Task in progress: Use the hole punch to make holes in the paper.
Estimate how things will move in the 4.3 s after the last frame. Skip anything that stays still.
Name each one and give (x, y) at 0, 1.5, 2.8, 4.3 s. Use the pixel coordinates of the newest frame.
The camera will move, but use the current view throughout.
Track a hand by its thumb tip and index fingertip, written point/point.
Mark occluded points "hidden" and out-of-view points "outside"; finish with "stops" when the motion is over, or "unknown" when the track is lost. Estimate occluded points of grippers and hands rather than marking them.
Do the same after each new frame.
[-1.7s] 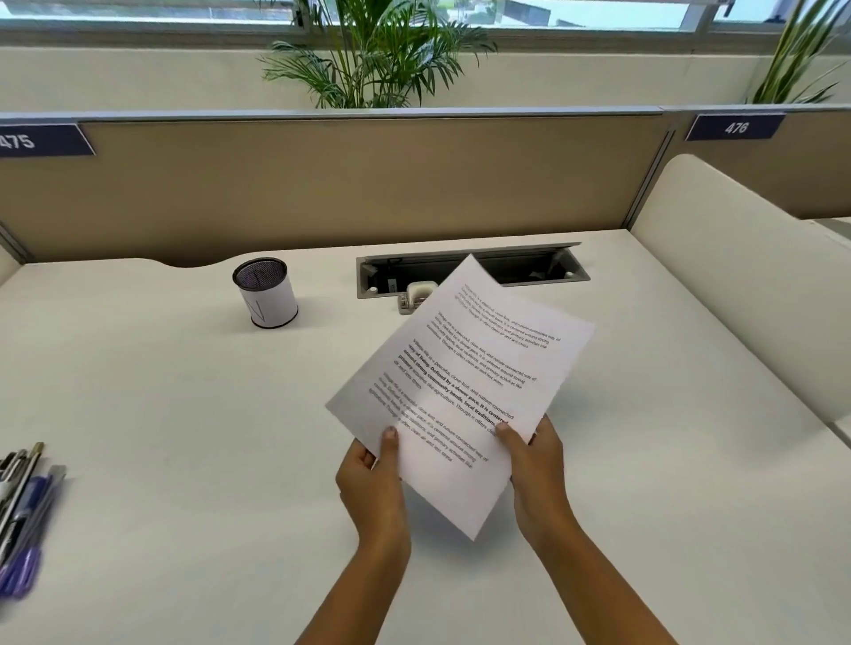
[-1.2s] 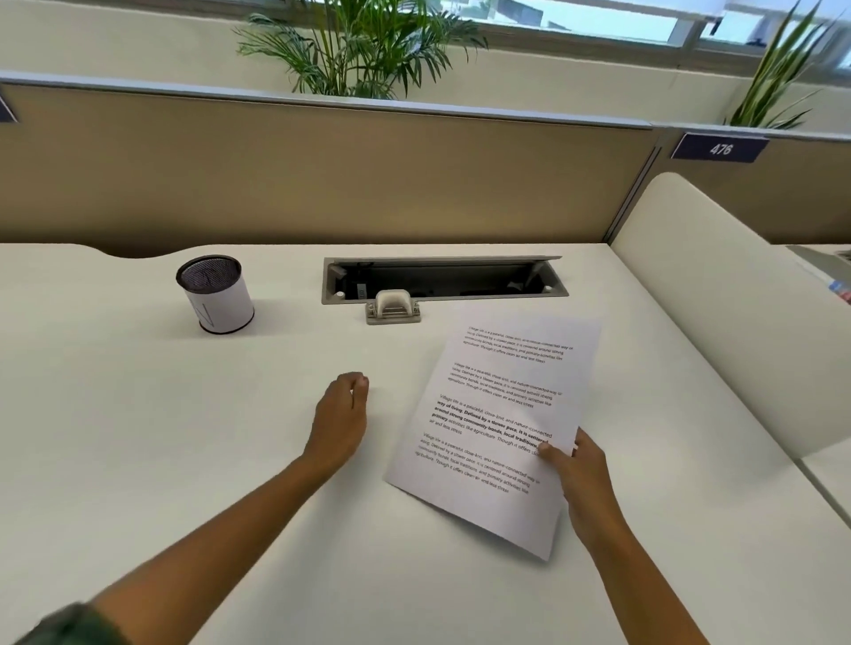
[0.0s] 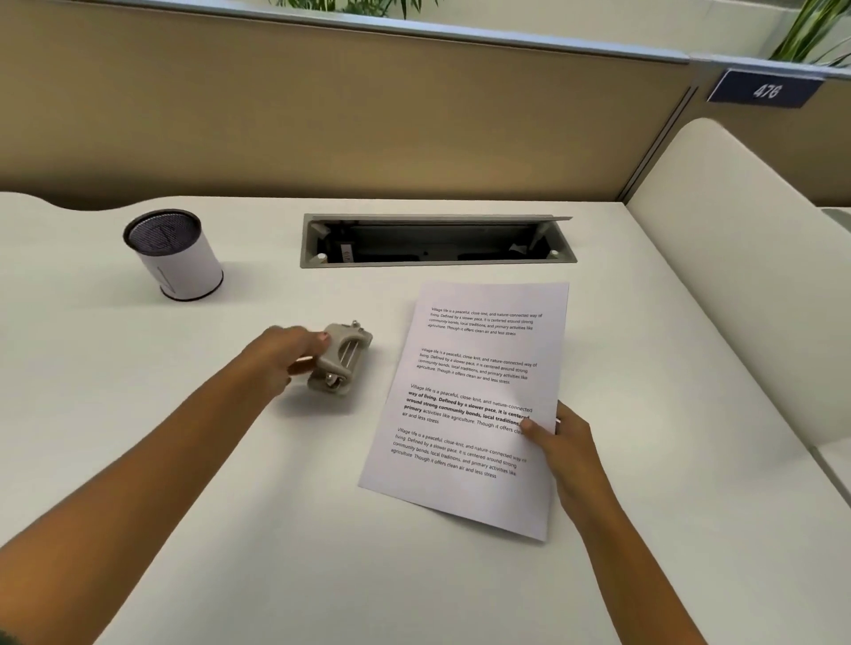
printed paper sheets: (472, 399) (387, 483) (380, 488) (378, 496)
grey metal hole punch: (339, 358) (253, 520) (256, 519) (267, 515)
left hand: (326, 346)/(322, 348) (244, 484)/(246, 478) (248, 482)/(248, 479) (264, 419)/(230, 397)
right hand: (522, 425)/(516, 399) (441, 490)/(435, 468) (434, 500)/(430, 474) (434, 502)/(426, 479)

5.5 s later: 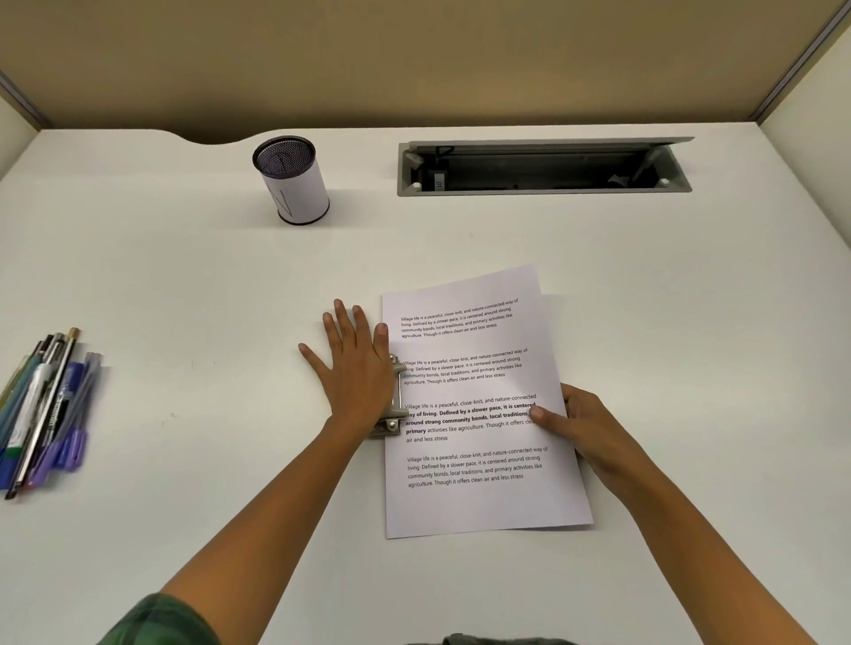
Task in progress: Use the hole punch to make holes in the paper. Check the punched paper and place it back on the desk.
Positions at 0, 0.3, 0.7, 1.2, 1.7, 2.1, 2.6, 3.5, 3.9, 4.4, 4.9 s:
printed paper sheets: (476, 402) (476, 403) (476, 404) (475, 404) (475, 405) (474, 403) (473, 404) (474, 404) (481, 408) (537, 393) (557, 336)
grey metal hole punch: (388, 398) (389, 397) (387, 396) (388, 394) (390, 397) (389, 396) (389, 398) (382, 400) (377, 402) (380, 416) (380, 416)
left hand: (376, 331)/(351, 307) (372, 332)/(352, 305) (369, 335)/(351, 303) (367, 334)/(353, 301) (369, 332)/(353, 302) (367, 334)/(351, 301) (370, 334)/(352, 303) (375, 364)/(363, 351) (367, 369)/(372, 360) (355, 362)/(357, 338) (448, 325)/(455, 310)
right hand: (528, 409)/(521, 394) (528, 410)/(520, 394) (528, 409)/(520, 392) (528, 407)/(521, 392) (529, 408)/(521, 393) (528, 407)/(522, 394) (528, 409)/(522, 392) (530, 409)/(522, 392) (537, 413)/(529, 397) (595, 415)/(588, 404) (627, 368)/(625, 353)

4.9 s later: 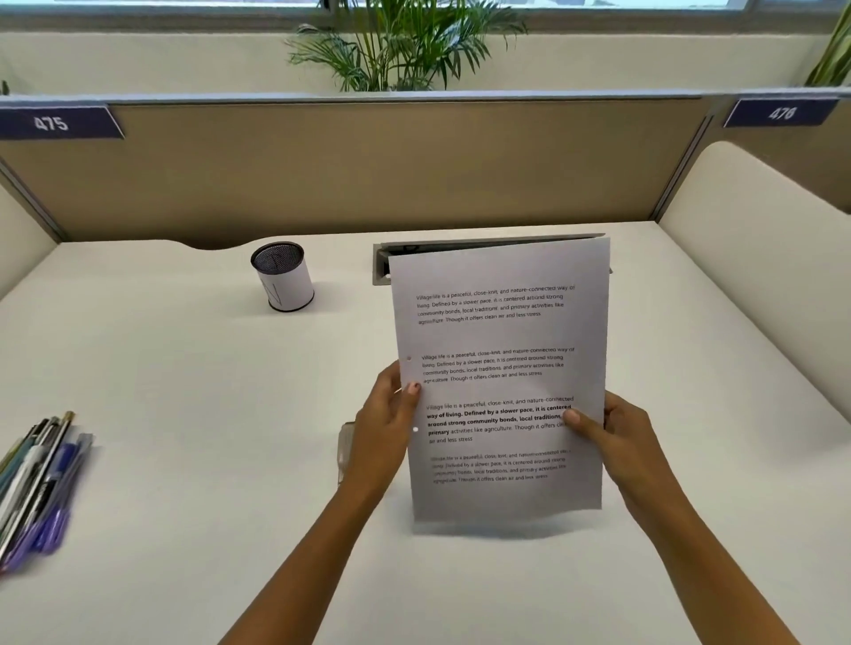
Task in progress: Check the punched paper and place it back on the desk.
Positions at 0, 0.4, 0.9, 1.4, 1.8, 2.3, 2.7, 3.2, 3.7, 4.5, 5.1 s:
printed paper sheets: (503, 386) (525, 338) (528, 378) (524, 378) (503, 373) (510, 401) (513, 403) (512, 405) (517, 377) (524, 367) (582, 330)
left hand: (413, 381)/(420, 370) (433, 354)/(441, 361) (441, 389)/(448, 390) (436, 408)/(443, 405) (389, 353)/(356, 324) (410, 407)/(407, 405) (413, 412)/(410, 399) (411, 412)/(409, 396) (418, 396)/(369, 363) (441, 402)/(450, 400) (490, 382)/(489, 362)
right hand: (563, 410)/(559, 397) (579, 381)/(583, 370) (577, 406)/(584, 403) (579, 411)/(581, 405) (604, 353)/(591, 355) (559, 394)/(551, 364) (560, 383)/(550, 366) (565, 385)/(558, 374) (598, 348)/(590, 351) (584, 413)/(588, 406) (645, 373)/(640, 352)

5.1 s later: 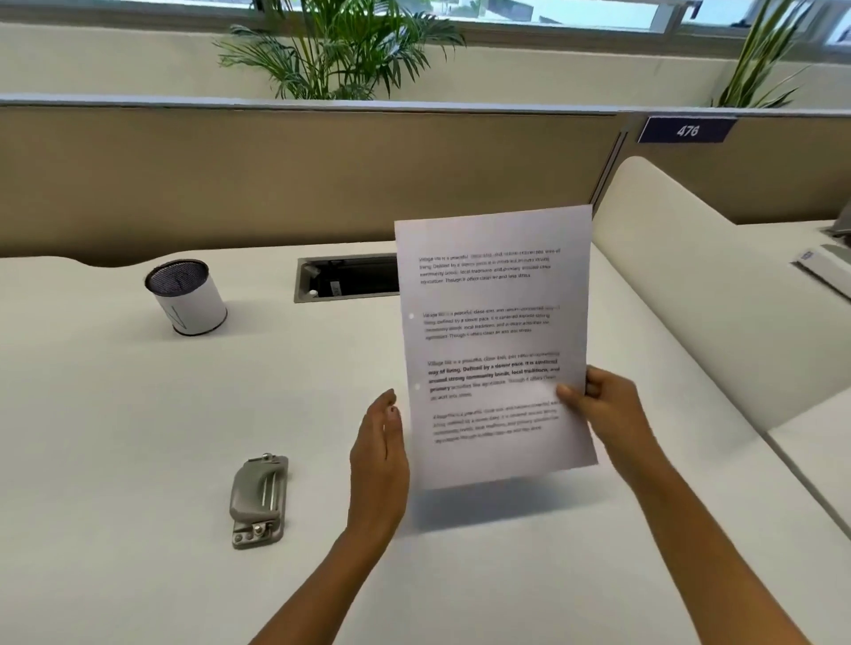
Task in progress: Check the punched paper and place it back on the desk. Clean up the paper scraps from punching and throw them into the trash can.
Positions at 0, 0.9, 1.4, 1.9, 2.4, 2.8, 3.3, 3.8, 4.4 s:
printed paper sheets: (497, 348) (553, 351) stops
grey metal hole punch: (259, 500) (259, 500) (259, 500) (259, 500) (261, 500) (222, 500) (147, 534) (124, 531) (124, 531)
left hand: (393, 413)/(399, 388) (452, 453)/(424, 417) (444, 444)/(422, 410) (259, 467)/(258, 440) (258, 471)/(256, 482) (206, 484)/(209, 484) (148, 504)/(140, 510) (184, 506)/(176, 492) (270, 532)/(264, 527)
right hand: (557, 392)/(552, 370) (607, 368)/(616, 364) (594, 348)/(619, 344) (416, 455)/(424, 428) (363, 485)/(378, 440) (366, 485)/(378, 441) (367, 485)/(378, 441) (337, 466)/(332, 451) (286, 443)/(280, 454)

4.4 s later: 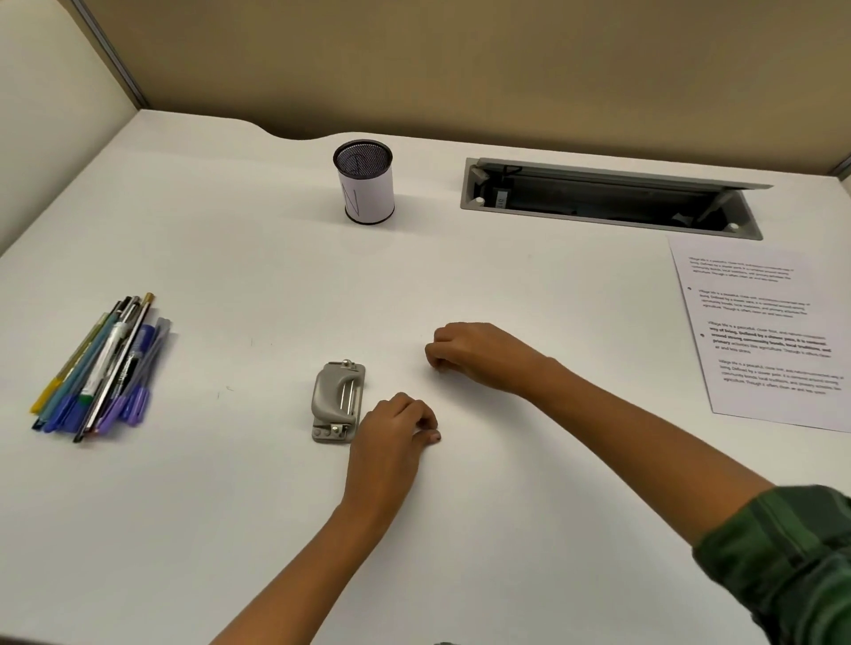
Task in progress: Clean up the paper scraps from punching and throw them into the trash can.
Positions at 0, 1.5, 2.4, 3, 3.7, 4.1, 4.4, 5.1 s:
left hand: (434, 432)/(431, 427) (432, 398)/(443, 390) (423, 418)/(424, 421) (413, 405)/(420, 408) (431, 408)/(434, 413) (460, 407)/(458, 407) (472, 416)/(472, 413) (317, 327)/(329, 319)
right hand: (454, 354)/(446, 362) (462, 385)/(434, 393) (445, 369)/(447, 369) (477, 378)/(476, 375) (489, 413)/(485, 420) (493, 415)/(465, 420) (487, 412)/(455, 418) (473, 397)/(462, 392)

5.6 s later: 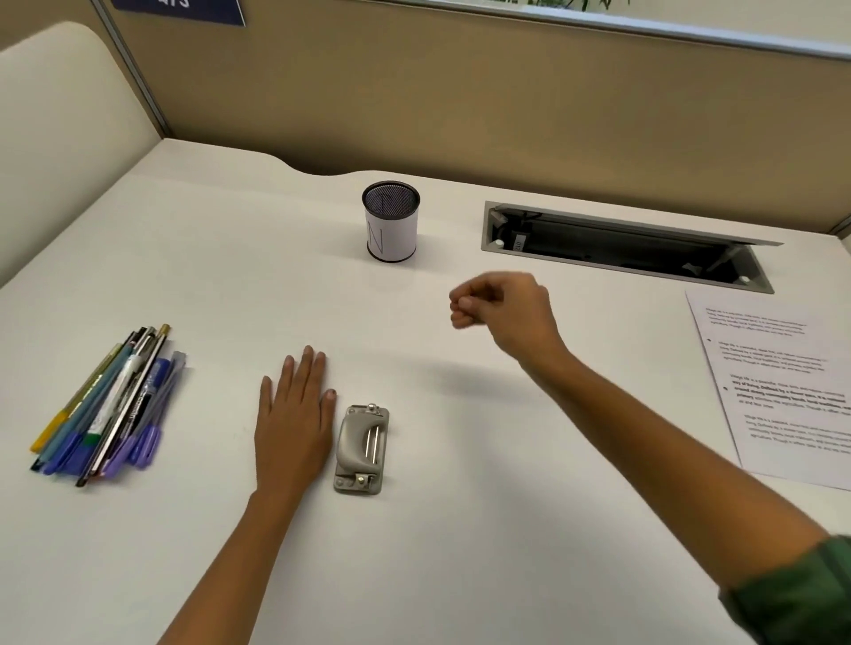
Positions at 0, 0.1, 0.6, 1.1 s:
right hand: (470, 305)/(459, 305) (455, 261)/(444, 261) (400, 176)/(394, 178) (403, 177)/(388, 176)

